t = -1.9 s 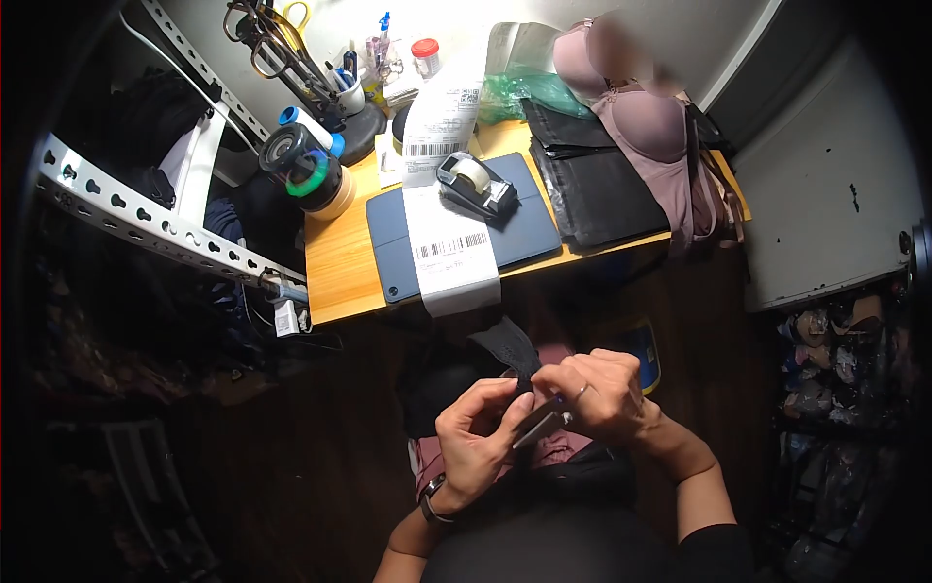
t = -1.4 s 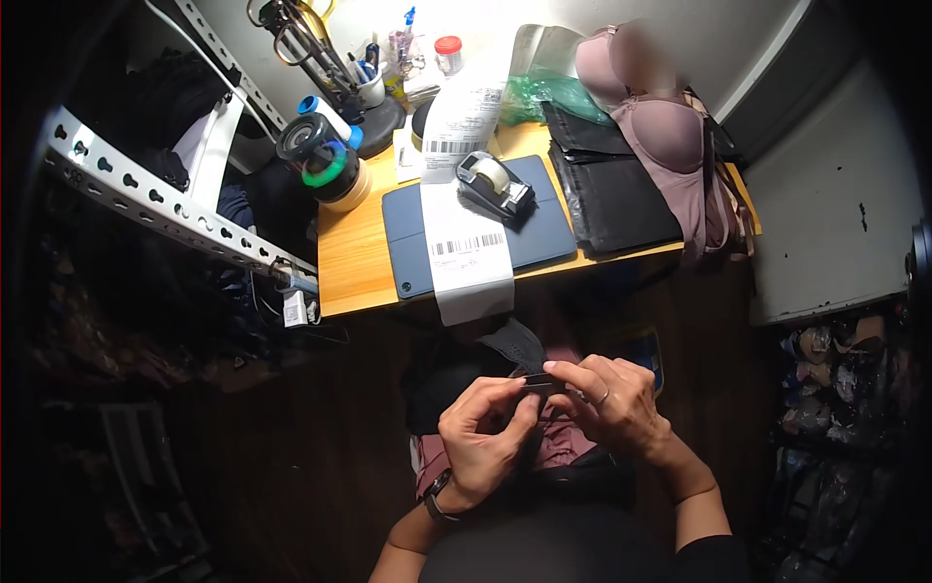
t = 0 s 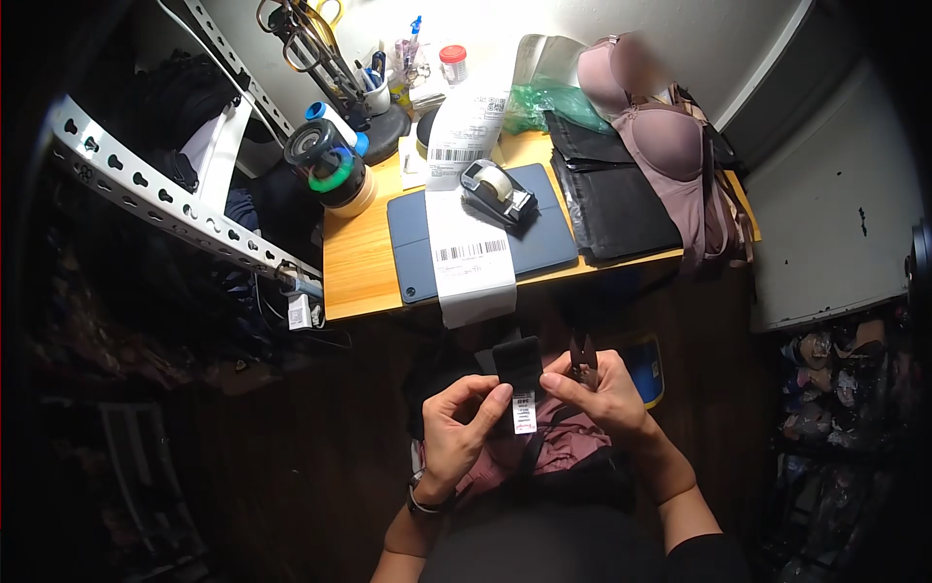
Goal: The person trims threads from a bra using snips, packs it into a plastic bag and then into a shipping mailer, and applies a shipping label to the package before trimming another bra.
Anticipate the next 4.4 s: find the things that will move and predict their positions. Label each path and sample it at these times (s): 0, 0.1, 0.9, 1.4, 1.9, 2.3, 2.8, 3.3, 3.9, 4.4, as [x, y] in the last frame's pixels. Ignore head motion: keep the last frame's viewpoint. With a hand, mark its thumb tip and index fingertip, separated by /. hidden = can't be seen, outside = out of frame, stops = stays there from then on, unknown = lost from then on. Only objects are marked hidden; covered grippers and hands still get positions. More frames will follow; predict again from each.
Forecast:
black bra: [520, 372] [521, 372] [512, 404] [508, 395] [497, 397] [458, 404] [424, 419] [407, 424] [407, 422] [414, 427]
metal thread snips: [584, 363] [582, 362] [711, 315] [715, 309] [726, 316] [532, 419] [483, 425] [478, 439] [463, 441] [525, 404]
left hand: [505, 389]/[506, 384] [510, 390]/[509, 386] [354, 419]/[356, 422] [297, 387]/[314, 396] [296, 384]/[319, 396] [327, 397]/[358, 404] [335, 405]/[375, 408] [343, 407]/[383, 410] [341, 406]/[375, 410] [340, 399]/[366, 403]
right hand: [544, 380]/[539, 383] [542, 384]/[538, 378] [696, 314]/[698, 327] [699, 304]/[701, 319] [709, 299]/[712, 322] [531, 439]/[514, 411] [450, 432]/[436, 422] [457, 441]/[431, 429] [444, 425]/[426, 418] [483, 424]/[485, 426]

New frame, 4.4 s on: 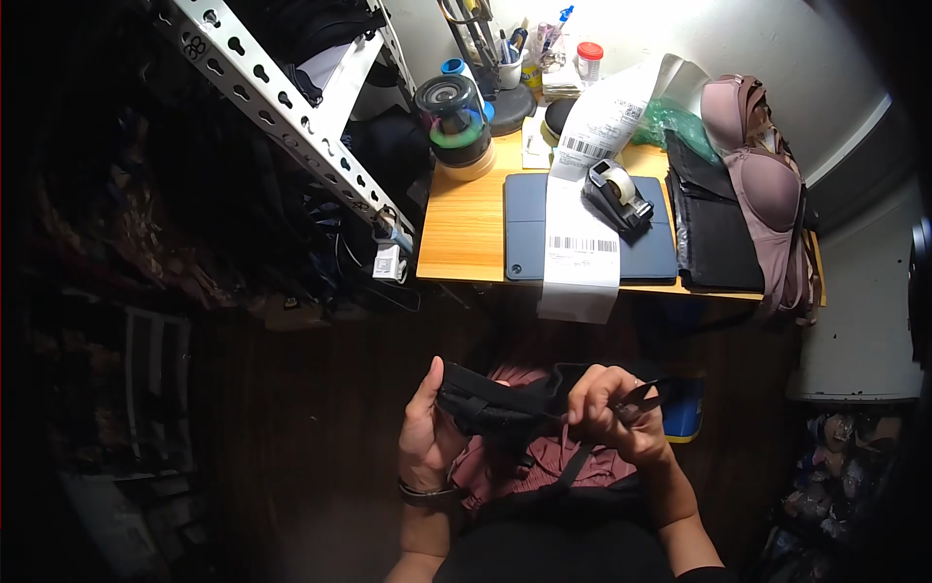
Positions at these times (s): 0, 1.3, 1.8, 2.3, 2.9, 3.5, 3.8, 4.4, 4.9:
black bra: [513, 405] [523, 397] [512, 391] [538, 401] [537, 400] [540, 397] [535, 400] [534, 410] [548, 439]
metal thread snips: [638, 401] [568, 385] [574, 417] [655, 357] [591, 380] [613, 391] [640, 409] [592, 396] [579, 496]
left hand: [426, 360]/[460, 370] [486, 384]/[486, 362] [529, 397]/[499, 384] [489, 385]/[482, 367] [475, 371]/[500, 363] [485, 377]/[511, 365] [470, 378]/[500, 367] [493, 380]/[509, 383] [462, 367]/[476, 376]
right hand: [593, 414]/[593, 416] [550, 404]/[558, 372] [545, 394]/[549, 382] [626, 395]/[618, 394] [576, 395]/[586, 363] [564, 409]/[580, 366] [608, 413]/[621, 405] [573, 405]/[568, 395] [576, 469]/[577, 463]

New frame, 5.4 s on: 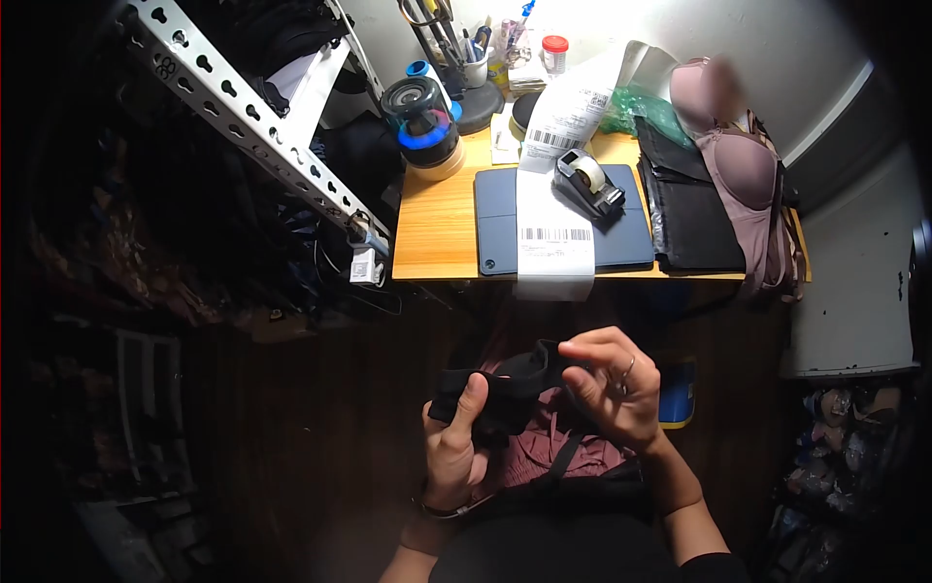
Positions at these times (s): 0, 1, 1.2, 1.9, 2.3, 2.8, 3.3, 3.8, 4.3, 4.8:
black bra: [515, 394] [514, 395] [519, 386] [521, 383] [520, 393] [515, 393] [517, 397] [555, 394] [550, 400] [510, 397]
metal thread snips: [612, 388] [590, 421] [558, 421] [525, 428] [602, 387] [599, 406] [548, 385] [640, 417] [627, 420] [583, 369]
left hand: [472, 378]/[497, 381] [493, 383]/[504, 370] [509, 389]/[508, 370] [512, 391]/[516, 378] [487, 375]/[510, 396] [472, 374]/[495, 384] [482, 378]/[505, 391] [519, 473]/[532, 463] [508, 453]/[497, 453] [439, 352]/[465, 360]
right hand: [566, 376]/[566, 350] [538, 392]/[543, 367] [541, 393]/[537, 376] [534, 391]/[538, 380] [553, 383]/[557, 369] [557, 405]/[568, 363] [547, 401]/[550, 360] [591, 364]/[607, 373] [577, 386]/[598, 376] [543, 384]/[531, 361]

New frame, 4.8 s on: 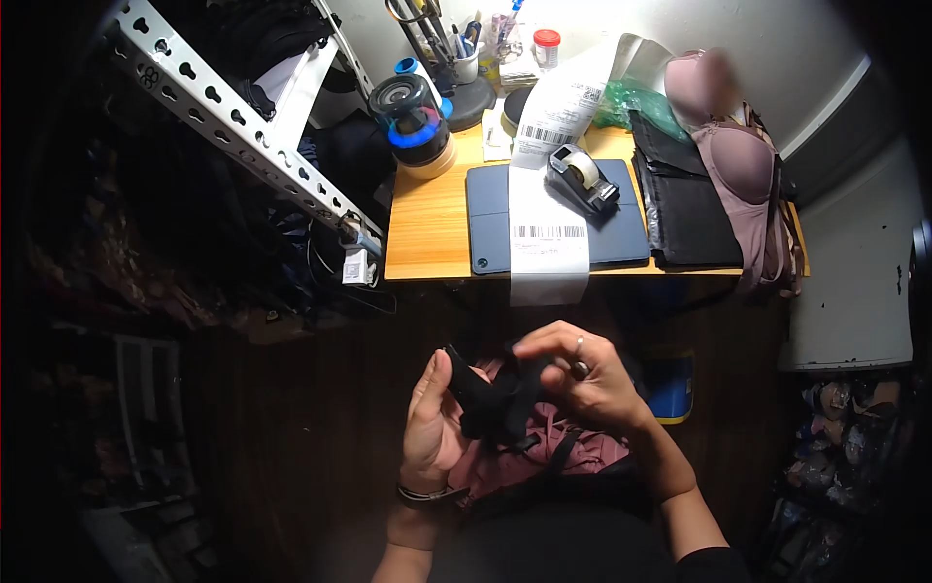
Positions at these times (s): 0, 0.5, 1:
metal thread snips: [577, 370] [567, 384] [597, 377]
left hand: [430, 355]/[457, 362] [444, 410]/[511, 359] [434, 369]/[458, 372]
right hand: [536, 387]/[524, 363] [537, 399]/[542, 394] [554, 390]/[554, 400]

